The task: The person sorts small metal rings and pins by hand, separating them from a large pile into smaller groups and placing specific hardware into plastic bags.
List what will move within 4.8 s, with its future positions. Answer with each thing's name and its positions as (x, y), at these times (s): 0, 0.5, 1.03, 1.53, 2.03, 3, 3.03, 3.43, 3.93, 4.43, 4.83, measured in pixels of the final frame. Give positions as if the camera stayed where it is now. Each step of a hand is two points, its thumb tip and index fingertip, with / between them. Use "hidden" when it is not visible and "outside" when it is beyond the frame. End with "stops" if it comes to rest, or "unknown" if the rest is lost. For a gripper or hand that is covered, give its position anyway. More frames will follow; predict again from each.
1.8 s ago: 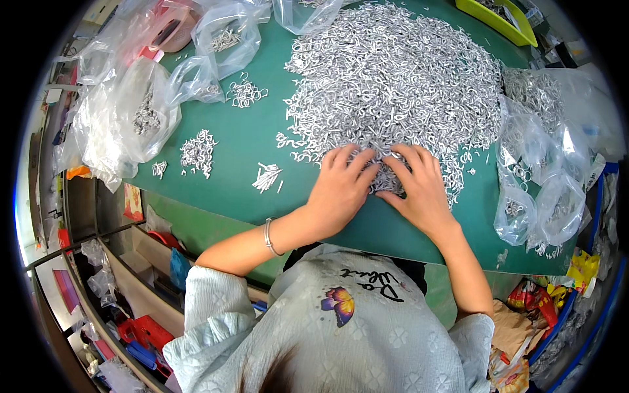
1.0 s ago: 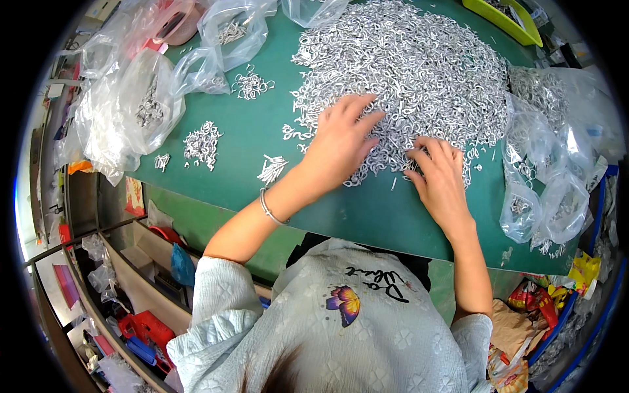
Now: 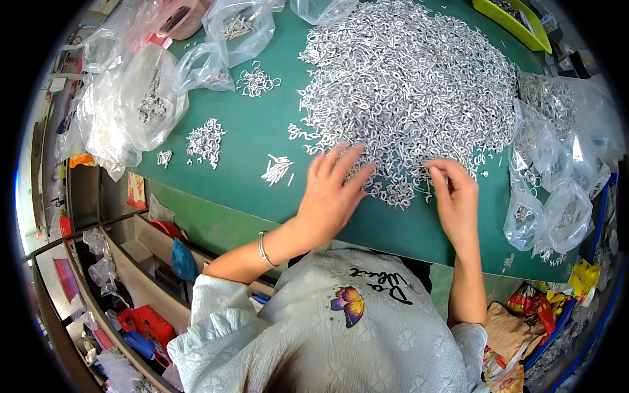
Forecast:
left hand: (357, 196)/(373, 172) (364, 198)/(382, 189) (341, 154)/(357, 132) (358, 164)/(371, 138) (361, 198)/(379, 178) (397, 156)/(410, 125) (397, 137)/(409, 105) (389, 151)/(410, 126) (374, 204)/(397, 185) (360, 195)/(382, 174) (367, 205)/(390, 187)
right hand: (428, 173)/(424, 168) (429, 160)/(425, 157) (390, 175)/(401, 166) (404, 184)/(411, 175) (475, 185)/(469, 176) (462, 153)/(454, 122) (458, 146)/(449, 112) (434, 165)/(420, 128) (435, 206)/(422, 183) (448, 181)/(451, 171) (440, 172)/(443, 163)

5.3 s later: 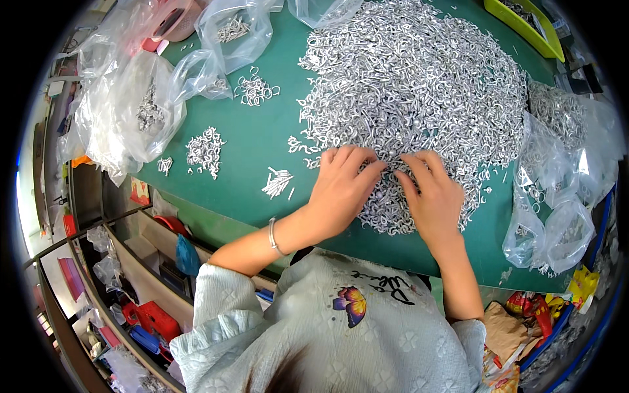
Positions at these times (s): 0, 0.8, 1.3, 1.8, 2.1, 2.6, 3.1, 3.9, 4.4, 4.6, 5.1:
small metal pin: hidden hidden hidden hidden hidden hidden hidden hidden hidden (346, 65) (257, 152)
left hand: (371, 183)/(384, 165) (362, 220)/(376, 202) (349, 202)/(360, 184) (353, 157)/(368, 138) (343, 185)/(363, 167) (367, 190)/(383, 180) (359, 193)/(371, 182) (338, 137)/(345, 117) (370, 86)/(370, 82) (340, 76)/(340, 71) (251, 157)/(256, 156)
right hand: (403, 172)/(408, 161) (420, 200)/(415, 183) (423, 193)/(420, 185) (454, 178)/(446, 172) (465, 186)/(459, 175) (503, 153)/(505, 149) (524, 156)/(526, 152) (520, 178)/(511, 163) (445, 199)/(434, 190) (443, 199)/(432, 190) (418, 208)/(406, 204)

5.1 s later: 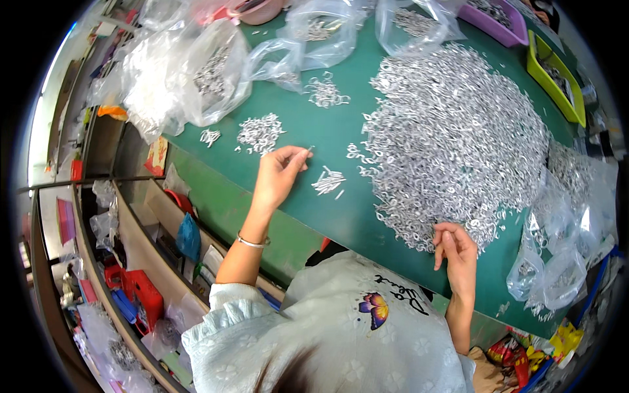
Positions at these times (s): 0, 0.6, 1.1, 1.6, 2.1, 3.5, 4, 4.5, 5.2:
small metal ring: hidden hidden hidden (458, 250) hidden hidden hidden (476, 235) (461, 247)
small metal pin: (311, 149) (284, 145) (216, 138) hidden hidden hidden hidden hidden hidden
left hand: (305, 152)/(308, 153) (272, 154)/(284, 152) (219, 141)/(217, 139) (312, 167)/(313, 155) (404, 231)/(424, 219) (417, 198)/(429, 158) (436, 140)/(439, 119) (417, 227)/(431, 215) (437, 247)/(451, 231)
right hand: (444, 232)/(434, 227) (445, 233)/(434, 227) (443, 236)/(435, 230) (466, 245)/(455, 233) (456, 255)/(464, 246) (446, 200)/(465, 175) (503, 170)/(498, 159) (477, 230)/(470, 218) (476, 244)/(467, 233)

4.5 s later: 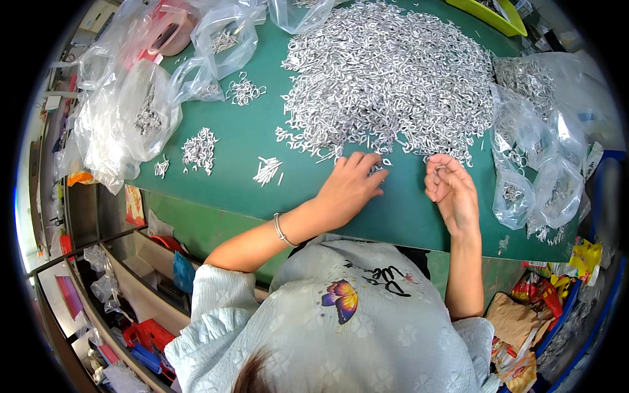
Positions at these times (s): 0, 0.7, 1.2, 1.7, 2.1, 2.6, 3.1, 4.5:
small metal ring: (439, 174) (426, 191) hidden hidden hidden hidden hidden hidden
thin metal eye pin: hidden hidden hidden hidden hidden (427, 177) (409, 182) (404, 205)
left hand: (375, 187)/(383, 170) (399, 200)/(407, 177) (370, 185)/(377, 164) (378, 140)/(389, 118) (378, 183)/(389, 162) (380, 202)/(388, 177) (383, 223)/(394, 206) (374, 157)/(379, 149)
right hand: (438, 169)/(427, 158) (441, 182)/(428, 174) (531, 135)/(531, 133) (428, 142)/(433, 131) (420, 175)/(423, 169) (436, 188)/(436, 177) (411, 194)/(418, 189) (446, 157)/(446, 149)

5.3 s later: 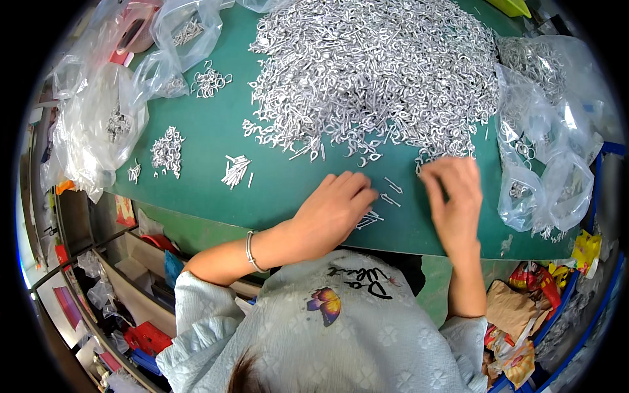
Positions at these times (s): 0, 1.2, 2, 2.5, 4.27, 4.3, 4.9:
small curved metal hook: hidden hidden (352, 94) (180, 152) hidden hidden hidden
left hand: (364, 208)/(375, 195) (365, 126)/(368, 115) (345, 104)/(348, 96) (176, 154)/(177, 148) (345, 150)/(360, 132) (343, 149)/(358, 131) (355, 144)/(367, 129)
right hand: (420, 176)/(423, 171) (414, 158)/(416, 152) (414, 173)/(416, 171) (416, 184)/(418, 180) (436, 145)/(439, 138) (440, 146)/(444, 138) (441, 145)/(444, 139)

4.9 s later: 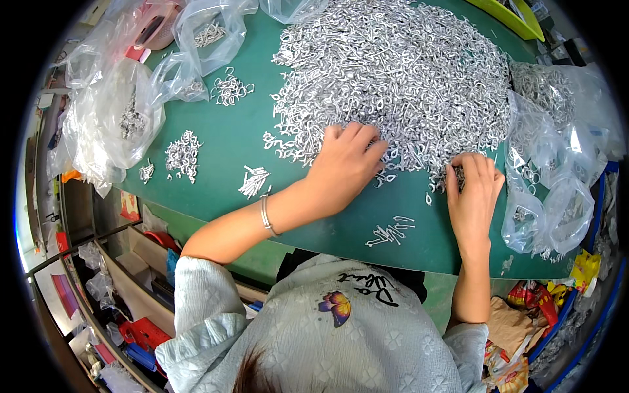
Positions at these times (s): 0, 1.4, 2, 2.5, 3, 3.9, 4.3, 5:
left hand: (370, 163)/(383, 150) (355, 176)/(368, 158) (356, 180)/(370, 158) (365, 185)/(374, 174) (379, 235)/(389, 224) (417, 188)/(445, 176) (409, 182)/(436, 172) (433, 177)/(441, 164)
right hand: (452, 168)/(455, 163) (438, 187)/(439, 184) (443, 171)/(446, 166) (412, 199)/(415, 187) (421, 227)/(423, 212) (443, 208)/(450, 190) (455, 200)/(464, 187) (442, 191)/(448, 181)

